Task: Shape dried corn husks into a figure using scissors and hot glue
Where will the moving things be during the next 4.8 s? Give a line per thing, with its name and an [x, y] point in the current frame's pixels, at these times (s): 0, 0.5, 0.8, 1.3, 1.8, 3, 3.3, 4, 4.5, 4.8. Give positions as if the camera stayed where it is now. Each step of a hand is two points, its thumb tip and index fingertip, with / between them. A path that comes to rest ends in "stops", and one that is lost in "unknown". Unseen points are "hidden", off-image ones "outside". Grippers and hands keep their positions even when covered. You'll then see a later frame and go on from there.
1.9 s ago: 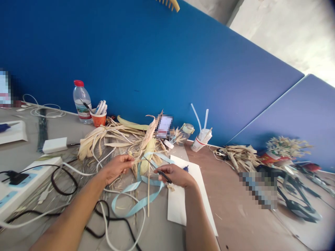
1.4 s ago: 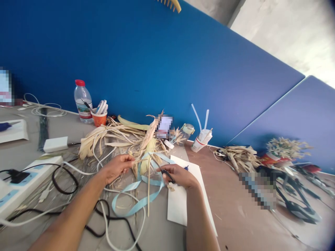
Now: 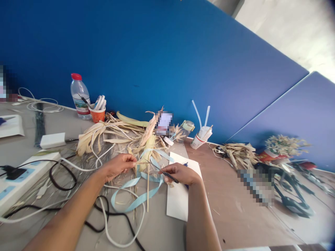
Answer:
black-handled scissors: [163, 172] [163, 173] [164, 173] [160, 161] [154, 159] [154, 156] [154, 156] [158, 155] [155, 157] [155, 156]
thin dried corn husk strip: [139, 162] [139, 163] [138, 163] [131, 149] [133, 149] stops
left hand: [138, 165]/[136, 164] [138, 166]/[137, 165] [138, 165]/[136, 165] [133, 154]/[130, 152] stops
right hand: [163, 180]/[158, 175] [163, 181]/[158, 176] [164, 182]/[159, 178] [157, 164]/[154, 160] [151, 160]/[152, 157] [155, 162]/[157, 155] [156, 161]/[157, 159] [158, 157]/[159, 155] [157, 160]/[157, 156] [157, 161]/[158, 156]

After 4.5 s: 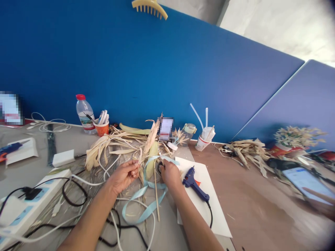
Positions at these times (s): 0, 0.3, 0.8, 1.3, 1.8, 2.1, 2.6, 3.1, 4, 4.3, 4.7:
black-handled scissors: [161, 164] [160, 163] [164, 163] [169, 162] stops
thin dried corn husk strip: [140, 159] [140, 158] [142, 160] [147, 164] [145, 164] [146, 166] [145, 167] [144, 164] [149, 165] stops
left hand: [140, 165]/[138, 163] [140, 165]/[138, 163] [142, 166]/[140, 164] [146, 169]/[145, 168] [145, 167]/[144, 166] [148, 170]/[147, 170] [149, 171]/[147, 174] [148, 168]/[145, 172] [149, 172]/[149, 167] [149, 173]/[149, 170] [150, 173]/[148, 172]
right hand: [163, 166]/[163, 163] [162, 168]/[163, 162] [159, 164]/[156, 162] [150, 166]/[150, 169] [151, 168]/[152, 172] [148, 172]/[149, 177] [147, 174]/[149, 178] [149, 173]/[151, 177] [152, 168]/[154, 172] stops

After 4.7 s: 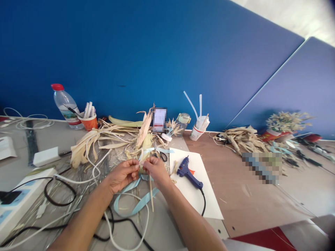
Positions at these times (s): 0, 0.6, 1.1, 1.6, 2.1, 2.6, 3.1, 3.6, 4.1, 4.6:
thin dried corn husk strip: [140, 160] [139, 159] [127, 152] [126, 151] [124, 150] [127, 151] [125, 150] [125, 151] stops
left hand: [141, 167]/[139, 165] [141, 165]/[138, 164] [129, 157]/[126, 155] [128, 157]/[125, 155] [126, 157]/[123, 154] [128, 158]/[126, 156] [126, 157]/[123, 155] [127, 158]/[124, 156] stops
right hand: [143, 163]/[145, 166] [143, 162]/[144, 165] [160, 152]/[158, 155] [157, 155]/[155, 154] [156, 157]/[151, 159] [144, 165]/[135, 155] [152, 157]/[147, 153] [166, 150]/[166, 146] [187, 169]/[188, 166] [192, 176]/[190, 169]

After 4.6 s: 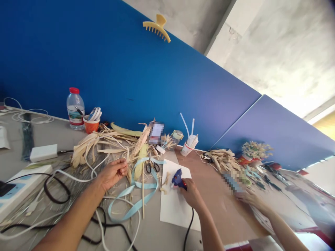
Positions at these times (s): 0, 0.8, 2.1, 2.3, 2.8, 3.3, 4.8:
blue hot glue gun: [178, 181] [146, 171] stops
right hand: [182, 187]/[180, 181] [140, 180]/[139, 176] [139, 181]/[139, 181] [139, 181]/[140, 182] [140, 180]/[141, 182] stops

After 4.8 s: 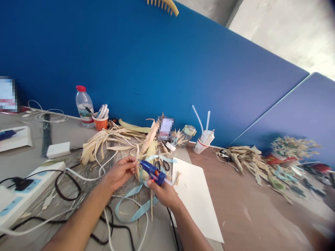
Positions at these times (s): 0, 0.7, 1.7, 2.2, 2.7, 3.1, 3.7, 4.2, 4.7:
thin dried corn husk strip: [138, 155] [138, 155] [127, 150] [128, 150] [128, 150] [131, 153] stops
blue hot glue gun: [153, 172] [172, 164] [186, 173] [187, 176] stops
light blue ribbon: [140, 192] [140, 192] [140, 192] [140, 192] [140, 192] [144, 186] stops
left hand: [138, 163]/[135, 161] [137, 163]/[135, 160] [129, 157]/[129, 151] [130, 158]/[131, 151] [130, 157]/[131, 152] [135, 157]/[136, 156] [138, 159]/[133, 162] stops
right hand: [148, 180]/[150, 184] [164, 168]/[164, 165] [187, 179]/[189, 177] [157, 170]/[156, 166] [146, 165]/[144, 169] [147, 162]/[147, 167] [149, 162]/[149, 165] [156, 161]/[155, 159] [159, 160]/[157, 157]

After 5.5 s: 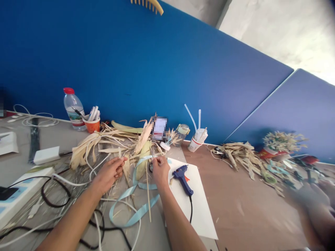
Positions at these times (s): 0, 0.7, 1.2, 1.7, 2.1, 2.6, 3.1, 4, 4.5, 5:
wide pale green corn husk: [143, 156] [143, 156] [143, 156] [143, 156] [141, 162] [144, 137] [123, 158] [145, 120] [142, 107] [135, 121]
light blue ribbon: [135, 192] [135, 192] [135, 192] [135, 192] [135, 192] [143, 172] [130, 187] [131, 178] [135, 179] [135, 179]
right hand: [155, 158]/[153, 161] [153, 157]/[152, 166] [154, 148]/[152, 149] [146, 157]/[141, 157] [143, 160]/[140, 157] [145, 139]/[143, 138] [125, 148]/[122, 146] [154, 100]/[155, 103] [151, 101]/[152, 99] [141, 120]/[139, 119]

